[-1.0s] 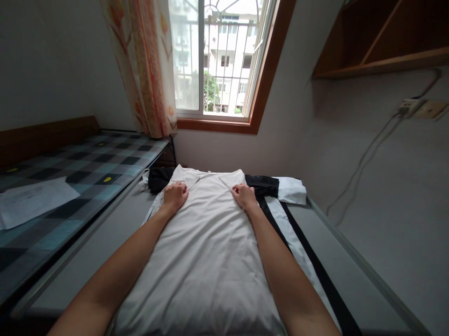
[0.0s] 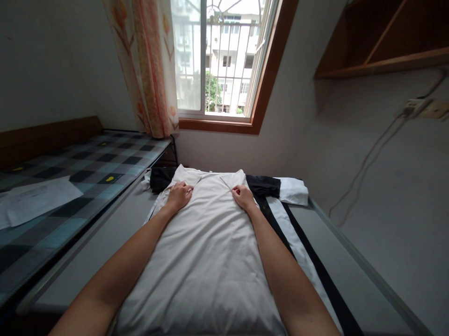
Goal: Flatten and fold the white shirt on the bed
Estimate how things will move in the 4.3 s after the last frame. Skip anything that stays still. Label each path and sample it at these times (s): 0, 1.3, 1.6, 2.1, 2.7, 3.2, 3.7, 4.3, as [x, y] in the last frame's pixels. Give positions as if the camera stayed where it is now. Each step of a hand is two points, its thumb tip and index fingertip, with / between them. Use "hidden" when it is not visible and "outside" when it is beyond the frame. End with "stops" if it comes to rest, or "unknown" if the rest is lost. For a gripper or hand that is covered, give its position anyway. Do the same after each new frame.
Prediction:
right hand: [233, 191]/[232, 192] [234, 191]/[232, 192] [234, 191]/[232, 192] [237, 191]/[240, 185] [231, 191]/[235, 186] [229, 193]/[230, 186] unknown

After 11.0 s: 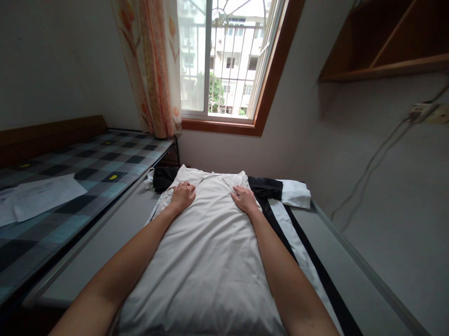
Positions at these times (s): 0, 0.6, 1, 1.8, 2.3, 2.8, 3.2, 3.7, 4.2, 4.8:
left hand: [194, 192]/[195, 190] [194, 191]/[195, 188] [190, 190]/[189, 190] [184, 192]/[189, 188] [186, 190]/[186, 192] [186, 189]/[187, 192] [187, 193]/[187, 193] [185, 191]/[188, 192] [192, 193]/[195, 192] [192, 193]/[195, 192]

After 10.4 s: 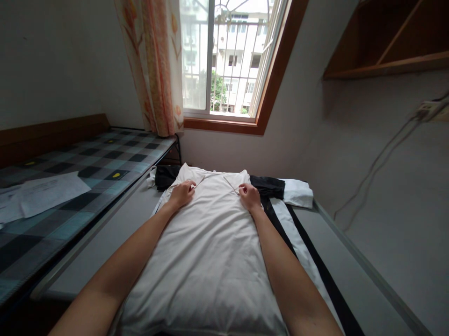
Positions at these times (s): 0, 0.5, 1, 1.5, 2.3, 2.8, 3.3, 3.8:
left hand: [192, 189]/[195, 186] [195, 191]/[194, 186] [193, 187]/[192, 190] [186, 186]/[187, 184] [187, 186]/[187, 184] [193, 188]/[192, 186] [200, 182]/[202, 182] [164, 170]/[160, 162]

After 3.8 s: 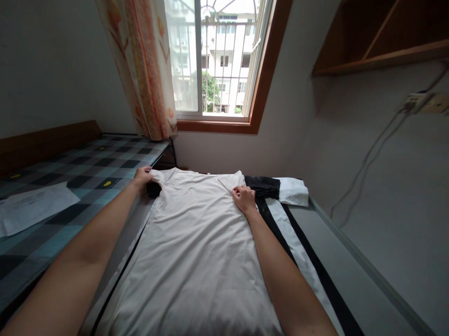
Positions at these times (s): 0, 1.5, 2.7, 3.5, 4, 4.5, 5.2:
white T-shirt: [201, 241] [204, 243] [210, 242] [212, 244] [210, 243] [179, 241] [182, 240]
white shirt with black stripes: [281, 211] [281, 211] [281, 211] [281, 211] [293, 208] [284, 232] [268, 238]
left hand: [156, 176]/[152, 168] [175, 192]/[172, 182] [163, 219]/[155, 216] [165, 223]/[163, 208] [163, 214]/[162, 200] [146, 203]/[145, 187] [173, 234]/[171, 217]
right hand: [233, 191]/[232, 192] [265, 183]/[267, 183] [251, 206]/[249, 197] [252, 211]/[250, 199] [251, 213]/[250, 201] [228, 235]/[235, 218] [232, 204]/[234, 193]

